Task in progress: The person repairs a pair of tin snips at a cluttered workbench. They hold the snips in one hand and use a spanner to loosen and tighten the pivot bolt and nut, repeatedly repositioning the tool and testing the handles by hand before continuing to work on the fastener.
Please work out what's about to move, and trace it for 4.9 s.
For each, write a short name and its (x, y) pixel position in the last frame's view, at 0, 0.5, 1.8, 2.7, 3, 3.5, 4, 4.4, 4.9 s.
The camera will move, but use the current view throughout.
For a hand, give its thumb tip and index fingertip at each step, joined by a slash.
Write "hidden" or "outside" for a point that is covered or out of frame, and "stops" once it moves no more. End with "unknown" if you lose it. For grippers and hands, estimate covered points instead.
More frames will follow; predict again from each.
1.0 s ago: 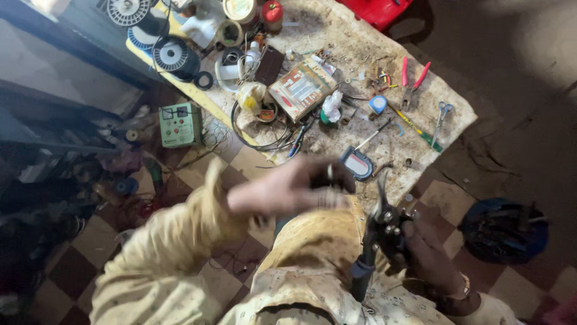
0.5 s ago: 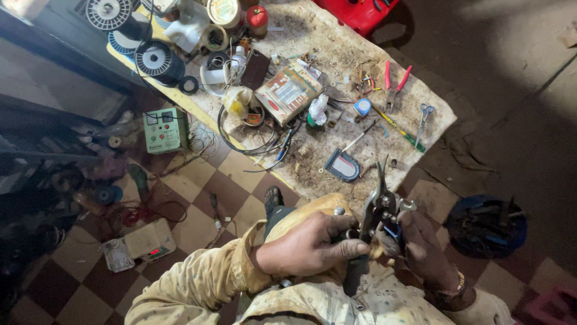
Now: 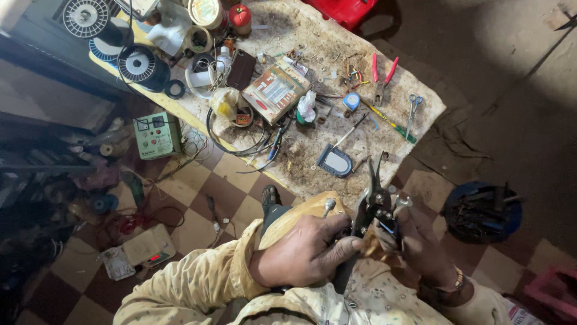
black tin snips: (371, 212) (368, 212) (361, 220) (382, 237) (385, 232) (380, 222) (388, 230) (389, 231) (395, 219)
small steel spanner: (400, 209) (390, 212) (395, 211) (420, 227) (468, 199) (416, 224) (426, 221) (430, 218) (421, 196)
three-way socket wrench: (325, 217) (322, 215) (336, 217) (362, 226) (359, 225) (355, 224) (357, 227) (358, 227) hidden
left hand: (358, 244)/(357, 235) (355, 244)/(352, 242) (368, 253)/(359, 245) (383, 275)/(363, 284) (381, 271)/(364, 285) (380, 262)/(366, 267) (383, 268)/(367, 277) (384, 267)/(372, 263) (399, 252)/(385, 251)
right hand: (403, 210)/(379, 225) (395, 213)/(372, 231) (389, 211)/(402, 199) (419, 236)/(439, 215) (469, 201)/(494, 175) (416, 235)/(410, 228) (425, 241)/(420, 215) (429, 237)/(432, 216) (418, 199)/(406, 200)

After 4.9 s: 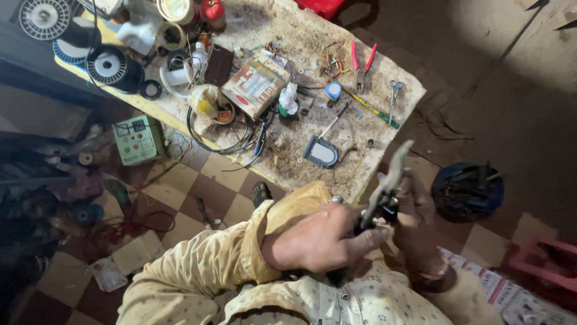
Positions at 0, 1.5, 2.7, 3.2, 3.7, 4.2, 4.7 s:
black tin snips: (379, 206) (415, 226) (412, 226) (380, 224) (388, 208) (375, 206) (356, 199)
small steel spanner: (404, 181) (418, 172) (407, 169) (385, 170) hidden hidden hidden
three-way socket wrench: hidden (335, 159) (331, 151) (307, 150) (287, 149) (277, 148) (277, 149)
left hand: (383, 238)/(371, 238) (377, 223)/(385, 205) (373, 210)/(391, 196) (357, 214)/(365, 196) (341, 211)/(346, 190) (331, 207)/(335, 189) (339, 230)/(345, 188)
right hand: (401, 184)/(390, 185) (401, 196)/(397, 176) (397, 187)/(384, 190) (371, 189)/(371, 177) (387, 192)/(364, 199) (375, 193)/(374, 186) (350, 172)/(340, 168)

